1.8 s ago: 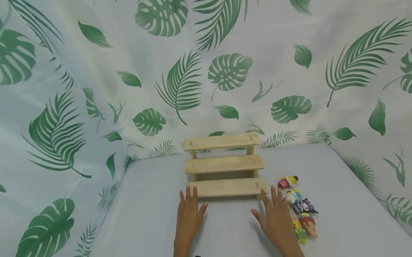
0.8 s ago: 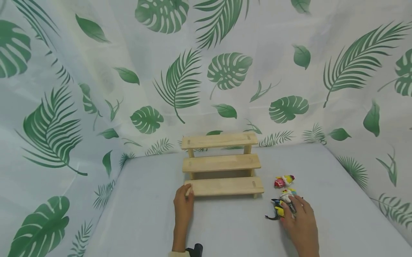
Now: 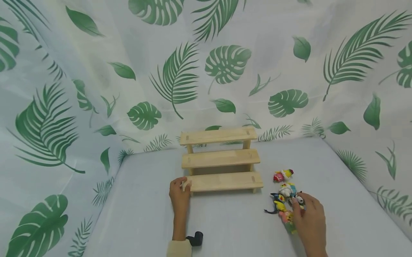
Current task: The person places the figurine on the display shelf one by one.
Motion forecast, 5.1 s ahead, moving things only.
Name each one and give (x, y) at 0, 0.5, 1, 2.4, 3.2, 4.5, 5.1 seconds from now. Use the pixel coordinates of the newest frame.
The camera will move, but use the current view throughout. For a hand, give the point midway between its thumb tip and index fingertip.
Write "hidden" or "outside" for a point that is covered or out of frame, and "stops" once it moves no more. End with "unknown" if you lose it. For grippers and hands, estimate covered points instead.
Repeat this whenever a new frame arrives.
yellow-headed figurine in red outfit: hidden hidden hidden (304, 212) (306, 212) (282, 183) (257, 165)
left hand: (195, 182) (197, 172) (194, 169) (193, 168) (195, 168) stops
right hand: (302, 197) (308, 198) (310, 202) (306, 209) (311, 208) (286, 181) (260, 165)

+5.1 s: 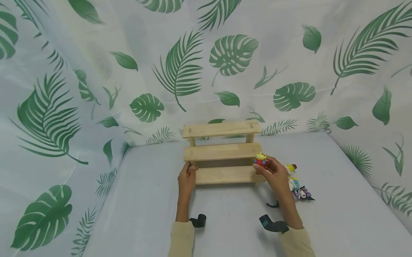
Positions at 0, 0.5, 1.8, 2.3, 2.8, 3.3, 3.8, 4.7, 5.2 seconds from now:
yellow-headed figurine in red outfit: (261, 160) (242, 143) (213, 125) (206, 122) (201, 122) (199, 122) stops
right hand: (264, 160) (246, 144) (219, 126) (212, 123) (207, 123) (206, 123) stops

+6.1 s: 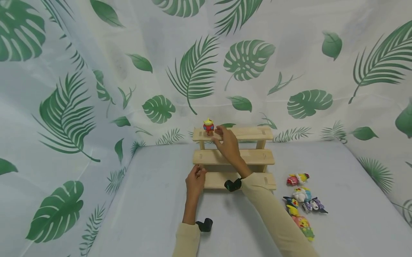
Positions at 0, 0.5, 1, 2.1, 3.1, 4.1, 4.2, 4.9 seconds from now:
right hand: (221, 133) (227, 137) (245, 151) (305, 173) (337, 198) (325, 203) stops

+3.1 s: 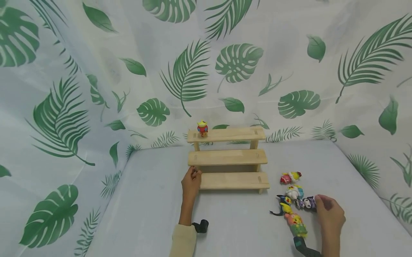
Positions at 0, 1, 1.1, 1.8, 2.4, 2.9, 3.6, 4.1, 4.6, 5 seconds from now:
purple figurine with black pointed ears: (308, 203) (308, 203) (308, 203) (307, 203) (317, 196) (311, 187) (294, 175) (282, 157) (266, 137) (253, 127)
right hand: (328, 194) (317, 200) (317, 200) (316, 200) (324, 191) (315, 182) (301, 175) (288, 158) (272, 140) (258, 130)

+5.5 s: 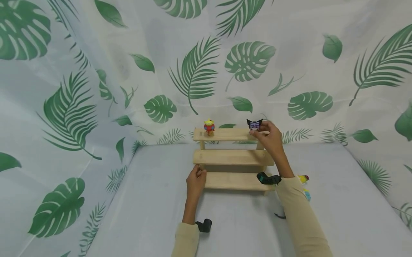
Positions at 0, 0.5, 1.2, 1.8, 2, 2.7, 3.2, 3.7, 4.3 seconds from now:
right hand: (261, 128) (259, 129) (259, 128) (259, 129) (259, 128) (258, 130) (262, 130) (282, 141) (313, 167)

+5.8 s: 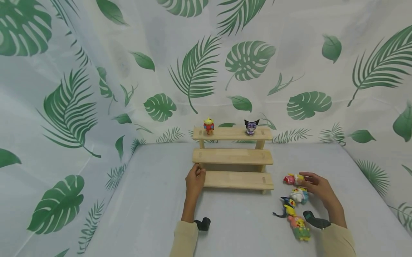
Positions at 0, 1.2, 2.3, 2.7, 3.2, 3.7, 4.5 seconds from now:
pink bear figurine with red hat: (294, 179) (301, 176) (304, 166) (299, 166) (294, 166) (289, 164) (262, 154)
right hand: (304, 177) (305, 174) (310, 163) (304, 163) (299, 164) (291, 163) (267, 154)

